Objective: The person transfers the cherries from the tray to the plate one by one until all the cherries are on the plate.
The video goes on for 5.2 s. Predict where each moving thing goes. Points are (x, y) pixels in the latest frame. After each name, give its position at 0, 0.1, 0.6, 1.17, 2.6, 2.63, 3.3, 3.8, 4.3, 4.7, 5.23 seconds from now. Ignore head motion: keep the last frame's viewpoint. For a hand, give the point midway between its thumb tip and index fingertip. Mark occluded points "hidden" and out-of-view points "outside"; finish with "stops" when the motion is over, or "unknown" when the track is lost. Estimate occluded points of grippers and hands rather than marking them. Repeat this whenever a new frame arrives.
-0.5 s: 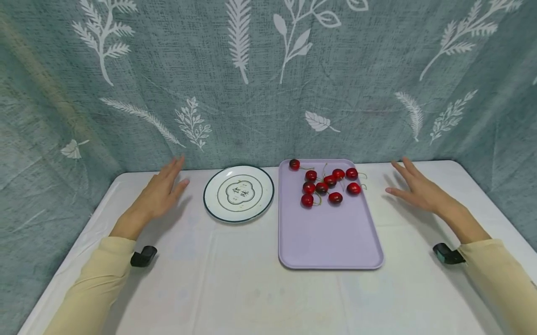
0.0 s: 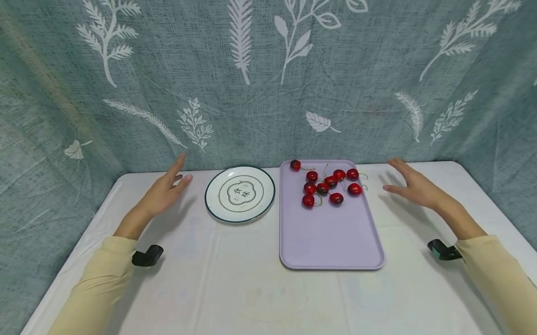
dark red cherry: (352, 174) (352, 174) (352, 174) (352, 174) (352, 174) (352, 174) (351, 173) (351, 171) (351, 166) (343, 158) (334, 149)
left hand: (181, 164) (180, 162) (175, 162) (179, 167) (198, 187) (198, 187) (199, 190) stops
right hand: (370, 173) (369, 172) (366, 168) (366, 165) (350, 172) (350, 173) (348, 175) (349, 173) (346, 169) (341, 164) (334, 157)

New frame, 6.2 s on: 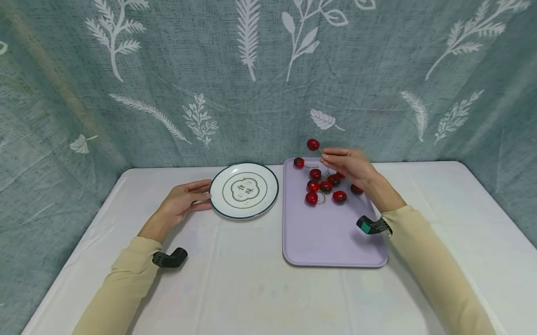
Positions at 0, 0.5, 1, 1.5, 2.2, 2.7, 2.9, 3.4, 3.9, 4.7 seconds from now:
dark red cherry: (313, 144) (297, 147) (280, 150) (263, 155) (248, 161) (241, 163) (242, 163) (239, 169) (238, 169) (230, 175)
right hand: (311, 153) (297, 157) (281, 159) (263, 163) (248, 167) (239, 170) (239, 171) (235, 175) stops

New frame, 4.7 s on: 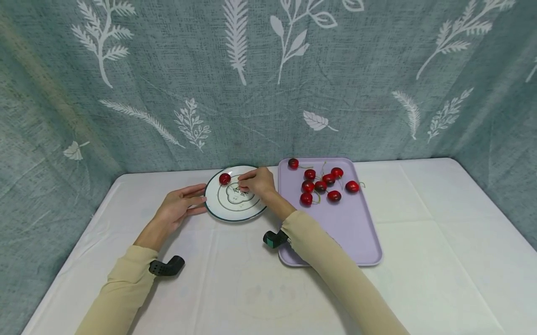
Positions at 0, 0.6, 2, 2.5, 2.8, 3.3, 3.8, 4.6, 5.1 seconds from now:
red cherry: (352, 187) (352, 187) (352, 187) (352, 187) (352, 187) (352, 187) (351, 183) (353, 184) (356, 172)
right hand: (230, 181) (233, 171) (325, 154) (350, 167) (351, 175) (347, 180) (349, 181) (350, 184) (354, 177)

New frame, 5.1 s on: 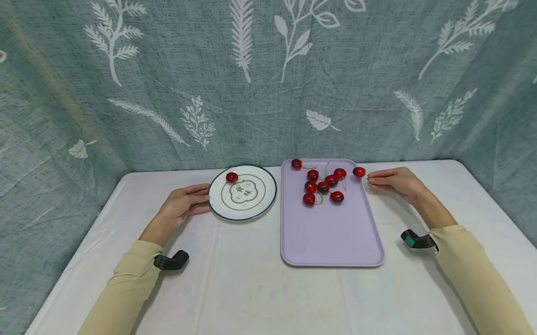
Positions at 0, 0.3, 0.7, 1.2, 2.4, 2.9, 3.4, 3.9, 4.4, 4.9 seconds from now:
red cherry: (359, 172) (358, 170) (354, 165) (339, 161) (297, 156) (271, 162) (259, 164) (249, 170) (244, 171) (240, 173)
right hand: (357, 177) (355, 175) (351, 171) (338, 167) (295, 160) (270, 166) (258, 169) (247, 172) (242, 174) (238, 179)

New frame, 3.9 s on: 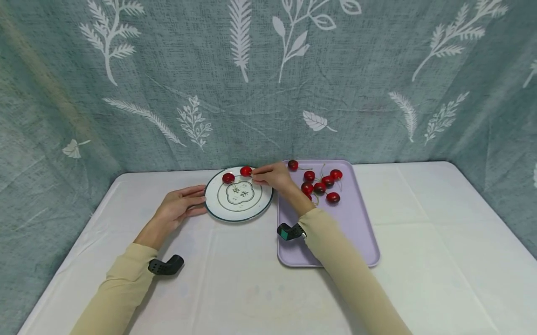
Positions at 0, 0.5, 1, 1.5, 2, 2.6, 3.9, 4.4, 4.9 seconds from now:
right hand: (243, 174) (238, 176) (235, 180) (236, 182) (248, 180) (273, 169) (330, 171) (327, 177) (324, 182)

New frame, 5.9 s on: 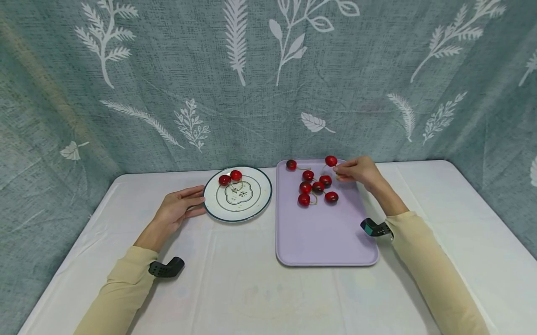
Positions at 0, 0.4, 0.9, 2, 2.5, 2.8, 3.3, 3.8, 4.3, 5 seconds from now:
red cherry: (331, 161) (324, 159) (313, 157) (277, 161) (267, 166) (260, 167) (252, 168) (250, 168) (247, 170) (246, 172)
right hand: (323, 168) (316, 166) (305, 165) (269, 171) (260, 174) (253, 175) (246, 177) (244, 176) (241, 178) (240, 181)

